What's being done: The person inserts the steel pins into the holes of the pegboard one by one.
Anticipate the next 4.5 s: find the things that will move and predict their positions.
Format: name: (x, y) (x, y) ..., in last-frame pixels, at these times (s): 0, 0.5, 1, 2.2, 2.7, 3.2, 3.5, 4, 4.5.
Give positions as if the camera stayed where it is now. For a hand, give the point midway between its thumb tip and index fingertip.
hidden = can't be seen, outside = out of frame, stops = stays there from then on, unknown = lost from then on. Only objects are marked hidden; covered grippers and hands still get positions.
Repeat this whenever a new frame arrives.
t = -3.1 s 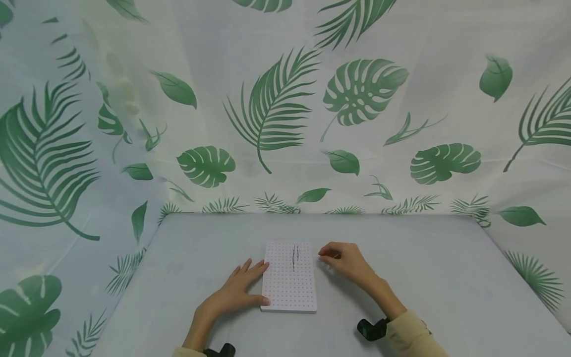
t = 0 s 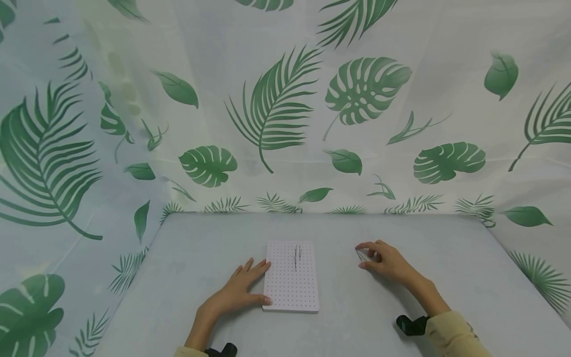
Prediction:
thin steel pin: (360, 255) (365, 254) (364, 256) (338, 256) (326, 256) (313, 256) (307, 256) (302, 255) (300, 255)
right hand: (367, 256) (376, 253) (375, 252) (347, 253) (335, 253) (323, 252) (317, 253) (311, 255) (309, 256)

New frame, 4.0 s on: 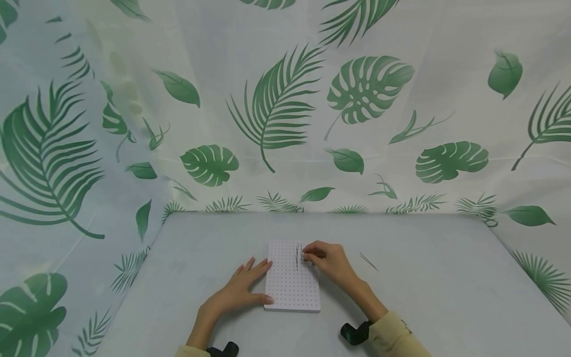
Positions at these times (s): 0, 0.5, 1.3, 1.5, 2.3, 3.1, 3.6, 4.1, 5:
right hand: (313, 254) (311, 256) (330, 260) (338, 258) (375, 252) (378, 260) (375, 261) stops

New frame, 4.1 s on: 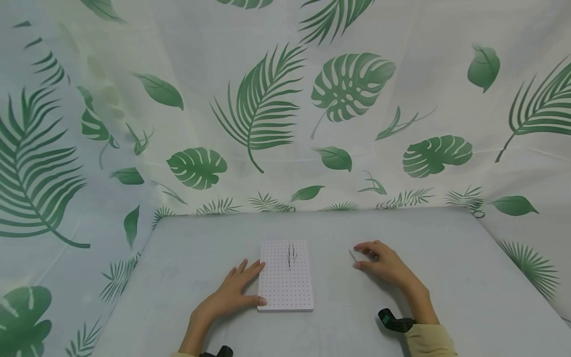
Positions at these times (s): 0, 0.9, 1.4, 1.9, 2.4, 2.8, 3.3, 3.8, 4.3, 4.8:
thin steel pin: (354, 256) (357, 256) (359, 255) (360, 254) (362, 255) (361, 256) (364, 259) (363, 254) (355, 254) (340, 256)
right hand: (363, 257) (363, 258) (367, 256) (367, 254) (370, 256) (370, 257) (375, 253) (373, 248) (366, 248) (350, 250)

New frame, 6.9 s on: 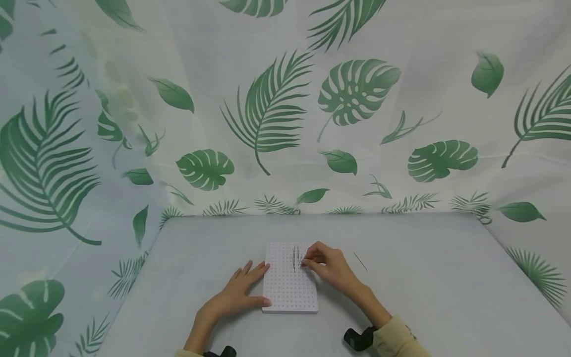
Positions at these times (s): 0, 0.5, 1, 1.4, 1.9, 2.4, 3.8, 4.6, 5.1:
thin steel pin: (360, 261) (360, 261) (360, 261) (360, 261) (360, 261) (360, 261) (359, 260) (351, 257) (341, 256)
right hand: (315, 260) (312, 261) (312, 265) (332, 266) (353, 265) (367, 260) (369, 259) (360, 255) (349, 253)

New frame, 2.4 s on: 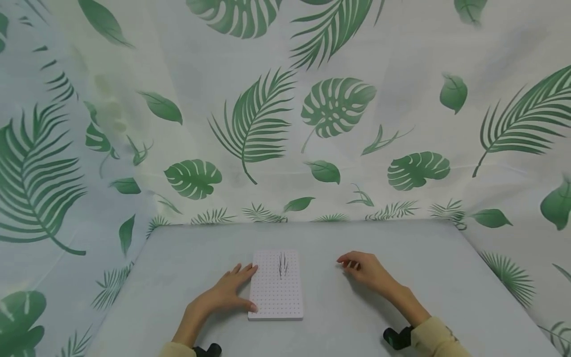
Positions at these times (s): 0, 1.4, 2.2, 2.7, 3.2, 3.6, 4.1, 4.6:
thin steel pin: (344, 267) (344, 265) (336, 263) (326, 262) (316, 261) (309, 261) (299, 263) (292, 264)
right hand: (351, 265) (353, 264) (344, 260) (333, 258) (325, 257) (319, 256) (310, 259) (302, 263)

